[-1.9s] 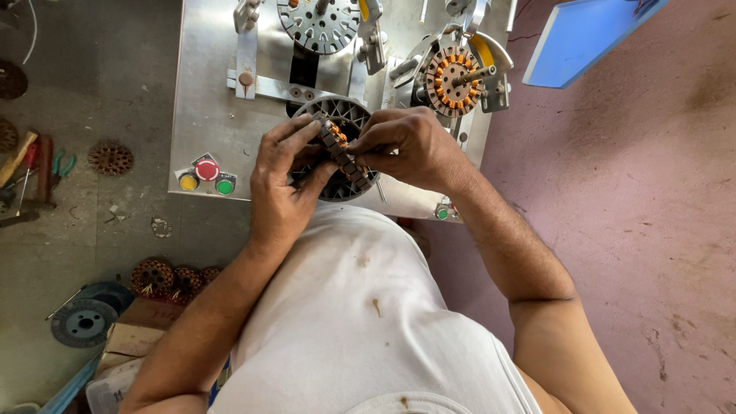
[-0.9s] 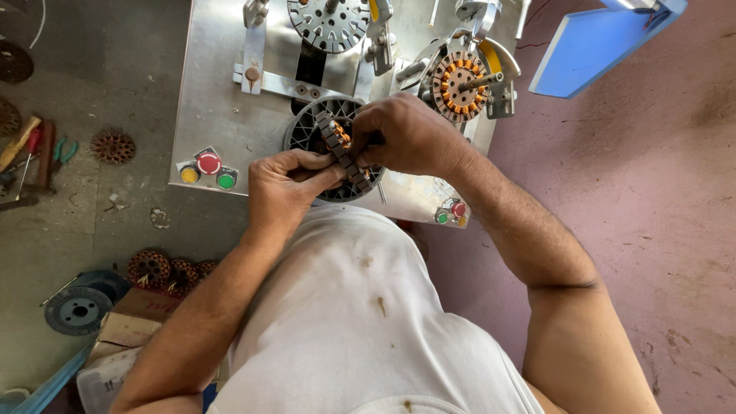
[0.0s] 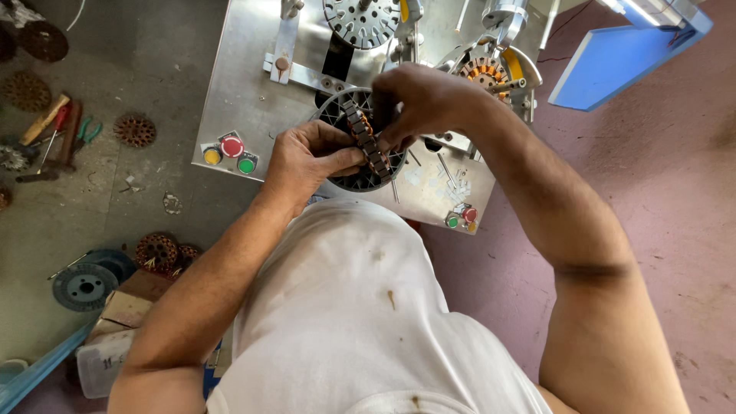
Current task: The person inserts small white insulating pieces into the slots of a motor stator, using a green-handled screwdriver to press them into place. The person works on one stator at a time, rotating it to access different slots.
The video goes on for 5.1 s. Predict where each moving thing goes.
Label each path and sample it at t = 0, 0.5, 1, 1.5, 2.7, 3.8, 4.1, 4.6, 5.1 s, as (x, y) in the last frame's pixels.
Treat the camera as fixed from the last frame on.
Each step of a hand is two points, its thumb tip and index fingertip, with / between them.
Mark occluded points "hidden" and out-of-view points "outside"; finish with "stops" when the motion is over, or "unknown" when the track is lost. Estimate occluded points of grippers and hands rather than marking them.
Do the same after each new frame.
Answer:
green-handled screwdriver: (393, 187) (404, 180) (412, 174) (434, 186) (415, 158) (408, 145) (422, 138) (392, 174) (385, 174)
left hand: (356, 153)/(349, 144) (336, 168)/(341, 108) (392, 193)/(365, 95) (372, 173)/(374, 109) (363, 167)/(365, 127) (381, 184)/(350, 166) (378, 184)/(348, 166) (377, 187)/(355, 155) (363, 178)/(344, 147)
right hand: (385, 146)/(379, 124) (389, 191)/(403, 177) (402, 191)/(407, 177) (410, 178)/(428, 173) (391, 160)/(410, 153) (379, 153)/(395, 140) (393, 149)/(421, 132) (393, 191)/(397, 173) (454, 200)/(457, 196)

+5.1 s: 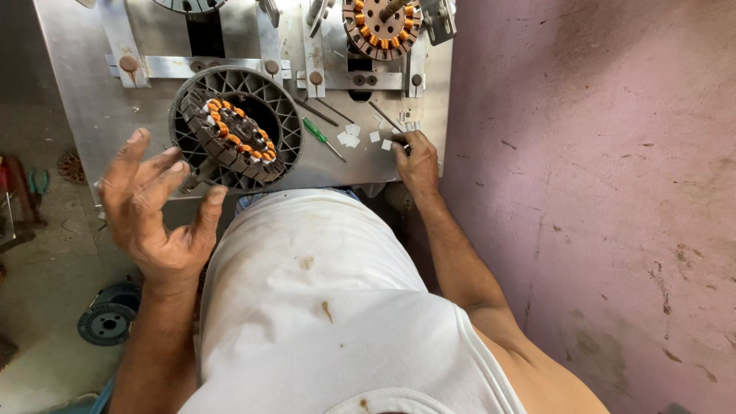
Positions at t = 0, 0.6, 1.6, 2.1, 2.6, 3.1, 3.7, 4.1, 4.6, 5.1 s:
small white insulating piece: hidden hidden (262, 219) (252, 208) (245, 208) (245, 201) (231, 151) (231, 149) hidden hidden
left hand: (226, 188)/(181, 164) (215, 181)/(182, 169) (263, 233)/(247, 231) (256, 223)/(238, 210) (244, 219)/(229, 211) (246, 214)/(233, 205) (215, 167)/(191, 128) (219, 166)/(194, 132) (228, 175)/(191, 128) (229, 171)/(197, 128)
right hand: (392, 144)/(394, 137) (379, 134)/(386, 125) (278, 227)/(269, 218) (267, 210)/(258, 203) (257, 212)/(249, 198) (257, 204)/(252, 196) (243, 153)/(229, 145) (244, 152)/(230, 141) (242, 149)/(224, 140) (239, 152)/(223, 140)

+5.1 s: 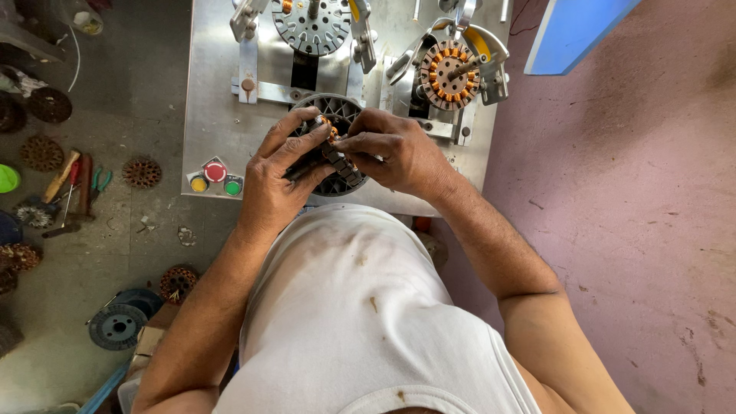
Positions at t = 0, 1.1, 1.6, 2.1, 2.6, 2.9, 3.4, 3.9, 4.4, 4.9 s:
green-handled screwdriver: (369, 177) (369, 177) (369, 177) (369, 177) (369, 177) (369, 177) (369, 177) (375, 168) (402, 161) (371, 153)
left hand: (336, 170)/(328, 129) (336, 172)/(325, 130) (334, 176)/(320, 129) (326, 167)/(317, 160) (323, 165)/(316, 157) (325, 163)/(316, 153) (288, 154)/(285, 129) (350, 194)/(313, 99) (348, 185)/(344, 128) (347, 185)/(351, 143)
right hand: (347, 156)/(339, 144) (347, 159)/(340, 152) (346, 160)/(341, 147) (342, 155)/(341, 148) (344, 156)/(342, 140) (340, 163)/(339, 133) (386, 179)/(396, 168) (384, 185)/(387, 163) (384, 184)/(400, 177) (366, 171)/(387, 161)

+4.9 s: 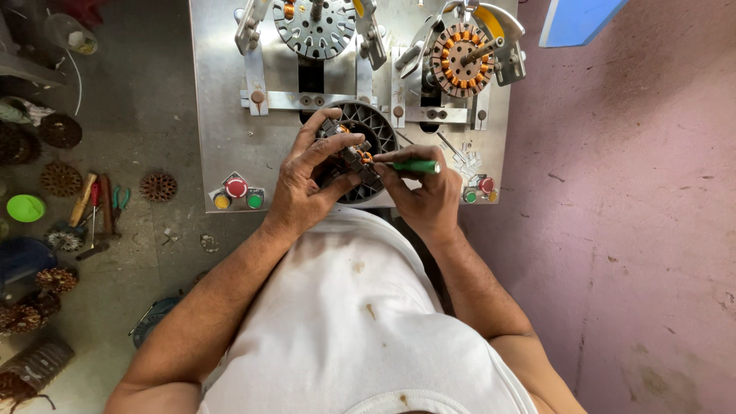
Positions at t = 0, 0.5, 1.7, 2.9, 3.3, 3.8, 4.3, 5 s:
copper-wound motor stator with shaft: (354, 155) (353, 157) (335, 149) (340, 155) (336, 154) (346, 144) (353, 138) (353, 138)
green-handled screwdriver: (405, 166) (421, 175) (376, 128) (380, 124) (376, 121) (414, 151) (405, 173) (405, 173)
left hand: (362, 183)/(361, 142) (359, 183)/(357, 141) (370, 189)/(325, 163) (373, 193)/(338, 180) (370, 189)/(332, 180) (361, 173)/(334, 149) (353, 158)/(338, 146) (408, 185)/(403, 174)
right hand: (379, 167)/(399, 155) (387, 171)/(404, 169) (356, 150)/(357, 131) (363, 158)/(358, 151) (354, 153)/(364, 134) (415, 170)/(416, 152) (460, 156)/(455, 144) (454, 154)/(445, 152)

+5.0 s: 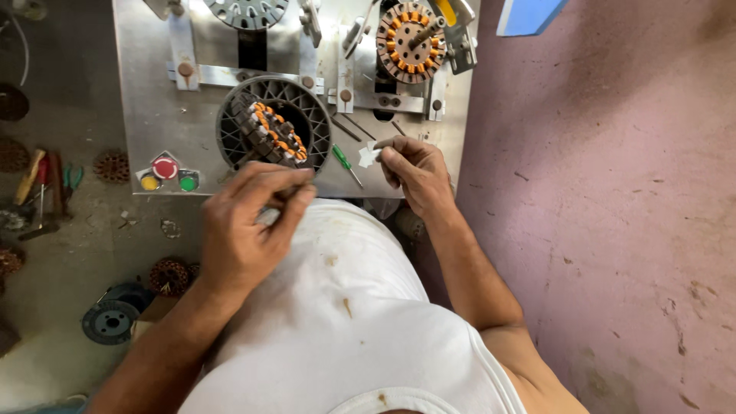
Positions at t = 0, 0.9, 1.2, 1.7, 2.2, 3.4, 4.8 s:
copper-wound motor stator with shaft: (271, 131) (271, 131) (271, 131) (271, 131) (278, 134) (284, 141) (282, 142)
small white insulating piece: (375, 153) (298, 183) (292, 175) (290, 178) (293, 150) hidden hidden
left hand: (309, 190)/(304, 178) (296, 194)/(284, 174) (288, 187)/(281, 176) (288, 187)/(274, 177) (270, 165)/(249, 136) (275, 165)/(247, 114) (281, 167)/(255, 118)
right hand: (386, 152)/(379, 150) (311, 184)/(307, 173) (300, 185)/(294, 169) (299, 180)/(296, 170) (302, 154)/(294, 142) (289, 141)/(280, 131) (293, 152)/(276, 137)

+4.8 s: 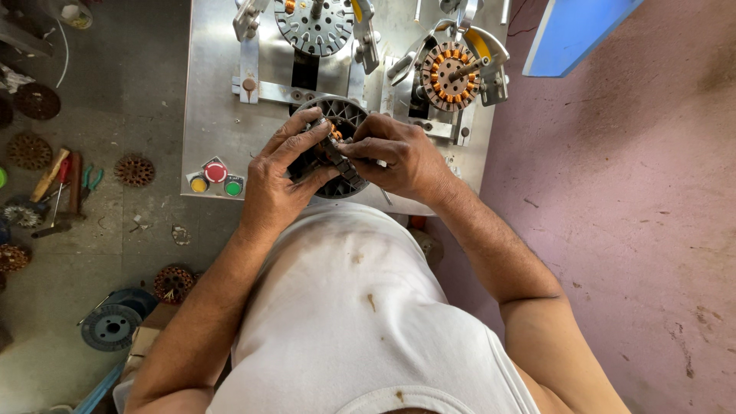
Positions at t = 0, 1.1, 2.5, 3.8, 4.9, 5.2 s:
copper-wound motor stator with shaft: (335, 152) (328, 147) (328, 153) (348, 151) (386, 152) (381, 139)
left hand: (341, 173)/(327, 128) (330, 168)/(319, 159) (325, 161)/(319, 159) (332, 169)/(329, 160) (391, 196)/(346, 124) (382, 188)/(342, 113)
right hand: (351, 161)/(341, 146) (350, 156)/(349, 149) (343, 163)/(337, 143) (379, 158)/(382, 147) (469, 186)/(470, 179) (476, 185)/(476, 180)

